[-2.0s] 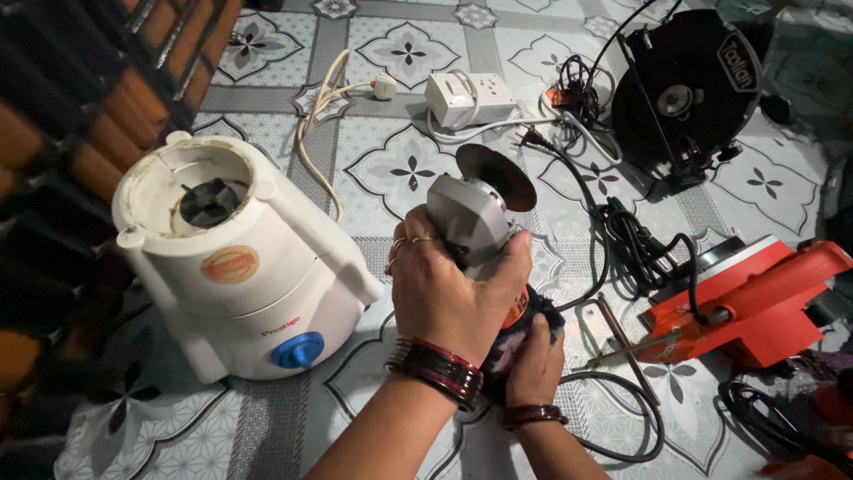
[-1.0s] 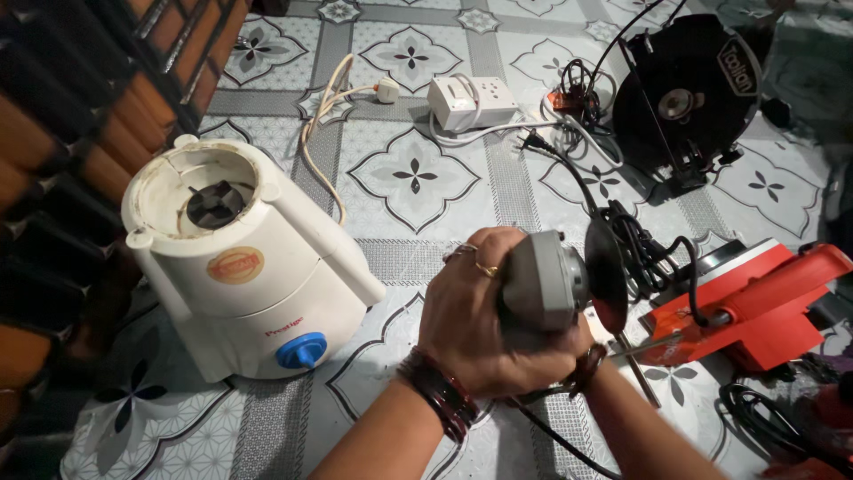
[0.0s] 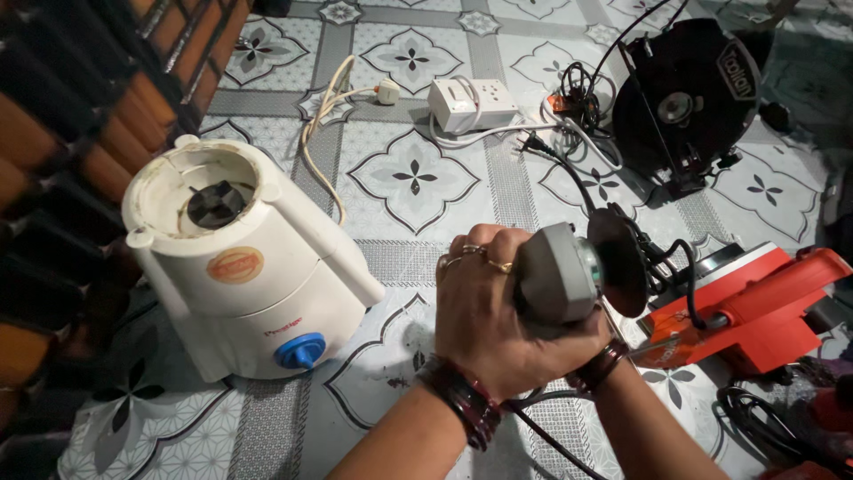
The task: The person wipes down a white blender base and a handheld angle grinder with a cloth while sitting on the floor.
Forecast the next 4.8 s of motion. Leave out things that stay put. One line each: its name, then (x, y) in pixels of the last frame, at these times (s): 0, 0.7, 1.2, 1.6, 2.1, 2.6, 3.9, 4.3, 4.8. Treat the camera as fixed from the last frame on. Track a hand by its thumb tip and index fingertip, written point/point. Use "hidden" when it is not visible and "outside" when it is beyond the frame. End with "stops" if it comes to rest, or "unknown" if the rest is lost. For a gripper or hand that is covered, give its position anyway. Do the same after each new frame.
red angle grinder with grey head: (560, 283) (596, 320) (623, 367) (693, 365) (730, 302) (645, 383) (646, 309) (708, 239) (633, 233)
dark blue cloth with pink pattern: hidden (654, 359) (683, 331) (749, 320) (840, 346) (700, 310) (539, 271) (668, 248) (705, 276)
left hand: (589, 317)/(537, 245) (580, 308)/(581, 277) (596, 370)/(596, 308) (674, 385)/(677, 284) (764, 367)/(670, 257) (615, 280)/(647, 262) (501, 266)/(489, 262) outside (759, 278)/(737, 250)
right hand: (548, 275)/(525, 278) (747, 323)/(696, 310) (625, 359)/(772, 300) (715, 354)/(776, 286) outside (787, 334)/(752, 267) (740, 298)/(674, 281) (711, 282)/(668, 252) (640, 268)/(611, 256)

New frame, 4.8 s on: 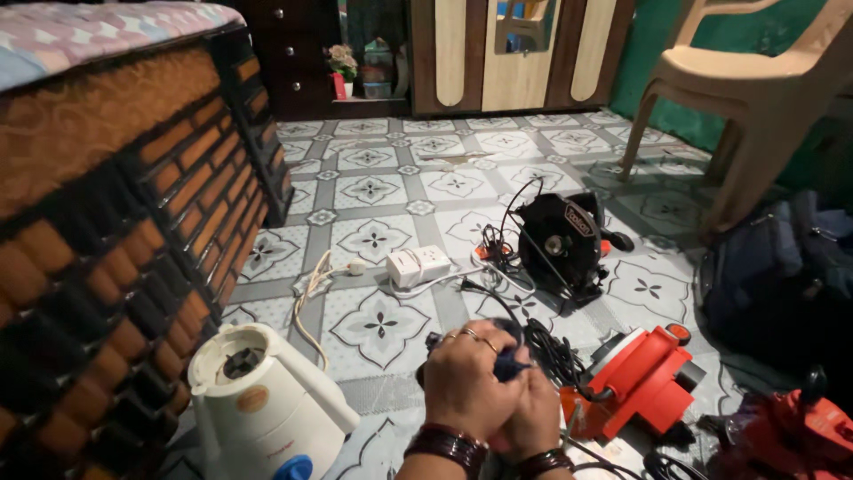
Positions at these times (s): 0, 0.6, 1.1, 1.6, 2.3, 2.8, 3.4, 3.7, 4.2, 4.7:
red angle grinder with grey head: (507, 340) (524, 379) (534, 387) hidden hidden (496, 398) (520, 399) (539, 401) (548, 396) (538, 397)
dark blue cloth with pink pattern: (496, 360) (517, 336) (543, 360) (501, 365) (465, 362) (486, 358) (519, 460) stops
left hand: (520, 356)/(507, 344) (506, 346)/(501, 338) (533, 366)/(521, 351) (572, 370)/(571, 361) (538, 384)/(530, 364) (476, 372)/(470, 352) (486, 377)/(504, 374) (531, 380)/(539, 386) (532, 388)/(516, 374) (476, 377)/(486, 362)
right hand: (513, 362)/(501, 357) (552, 360)/(526, 355) (564, 370)/(539, 363) (567, 372)/(545, 360) (520, 376)/(514, 366) (520, 370)/(505, 362) (558, 375)/(531, 370) (572, 380)/(548, 367) (574, 382)/(547, 370) (566, 382)/(547, 368)

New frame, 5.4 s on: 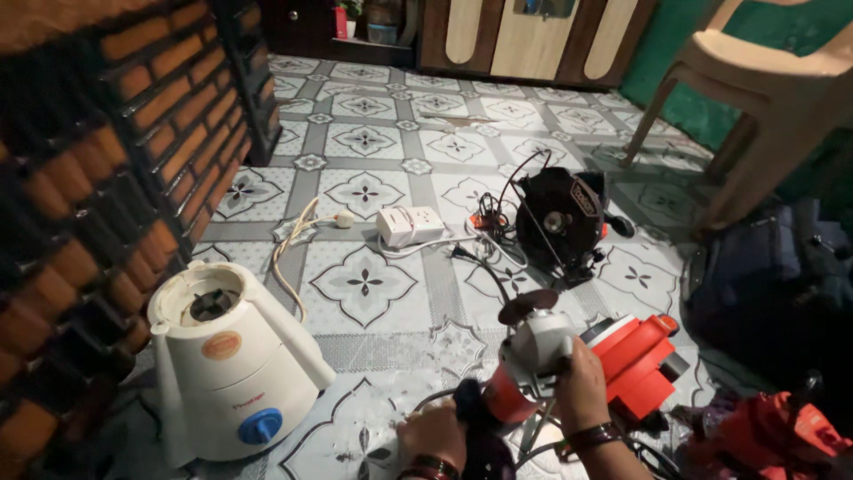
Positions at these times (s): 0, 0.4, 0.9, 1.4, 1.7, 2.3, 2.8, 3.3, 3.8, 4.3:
red angle grinder with grey head: (529, 363) (534, 349) (541, 331) (553, 350) (560, 352) (548, 378) (575, 382) (560, 379) (566, 393) (549, 387)
dark blue cloth with pink pattern: (477, 427) (552, 335) (514, 354) (476, 332) (466, 319) (457, 372) (477, 348) (458, 376) (479, 357) (471, 370)
left hand: (462, 417)/(448, 409) (548, 359)/(510, 313) (506, 371)/(479, 344) (480, 332)/(472, 325) (491, 332)/(477, 307) (476, 394)/(476, 378) (500, 357)/(511, 370) (481, 375)/(486, 379) (508, 365)/(516, 371) (503, 385)/(502, 388)
right hand: (569, 358)/(564, 338) (539, 354)/(534, 349) (540, 351)/(538, 346) (568, 362)/(562, 342) (564, 354)/(559, 343) (588, 391)/(579, 358) (599, 395)/(596, 375) (607, 390)/(592, 367) (601, 378)/(594, 365) (617, 344)/(593, 349)

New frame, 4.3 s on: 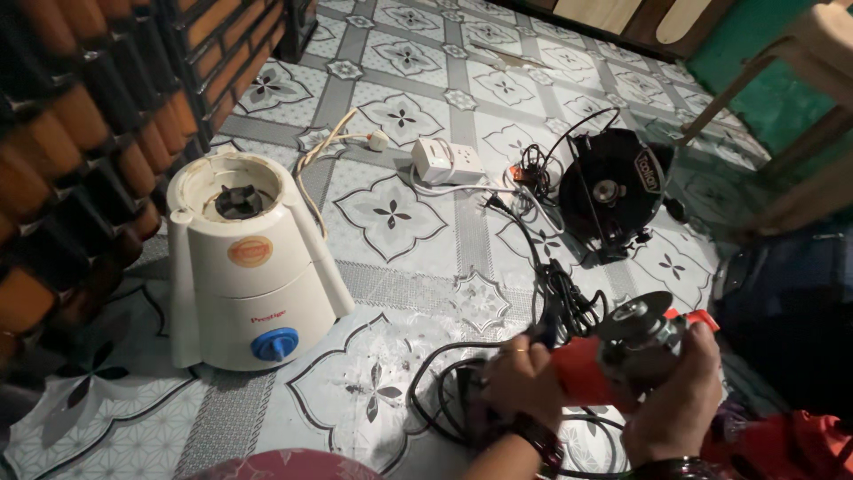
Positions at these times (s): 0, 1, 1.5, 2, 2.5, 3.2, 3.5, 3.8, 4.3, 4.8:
red angle grinder with grey head: (610, 364) (606, 366) (589, 379) (595, 357) (611, 350) (613, 319) (589, 341) (606, 329) (586, 333) (602, 310)
dark blue cloth with pink pattern: (544, 331) (557, 322) (577, 330) (494, 346) (543, 329) (551, 295) (513, 366) (516, 344) (504, 364) (588, 306)
left hand: (546, 350)/(539, 352) (549, 338)/(548, 343) (553, 335)/(555, 361) (522, 345)/(519, 356) (534, 340)/(538, 329) (574, 310)/(566, 281) (517, 357)/(509, 338) (559, 316)/(537, 315) (507, 330)/(488, 351) (604, 339)/(584, 278)
right hand: (712, 334)/(672, 333) (697, 341)/(662, 338) (665, 358)/(622, 333) (685, 325)/(650, 329) (711, 310)/(671, 305) (666, 286)/(637, 303) (670, 290)/(623, 299) (663, 287)/(613, 298) (653, 280)/(606, 292) (642, 272)/(593, 286)

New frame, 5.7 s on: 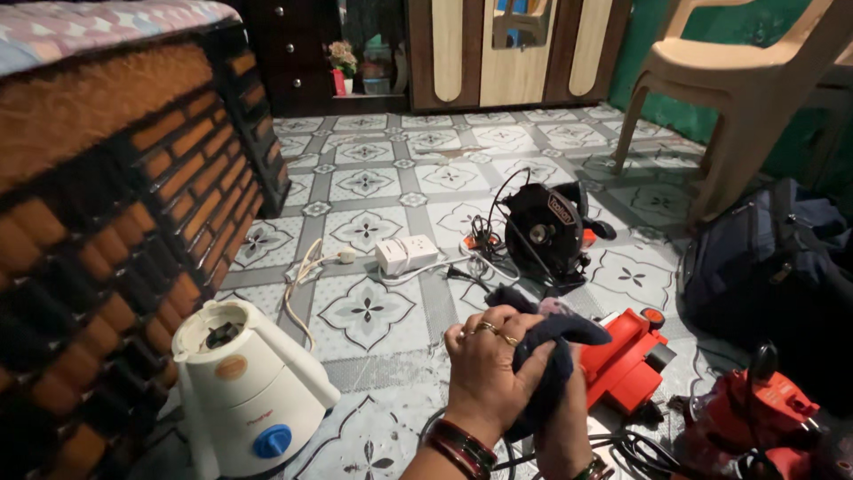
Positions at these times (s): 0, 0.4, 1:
red angle grinder with grey head: (536, 413) (511, 393) (474, 362)
dark blue cloth with pink pattern: (549, 353) (532, 327) (569, 379)
left hand: (549, 348)/(537, 321) (509, 330)/(503, 300) (490, 331)/(450, 307)
right hand: (562, 355)/(542, 340) (536, 340)/(527, 330) (599, 356)/(581, 349)

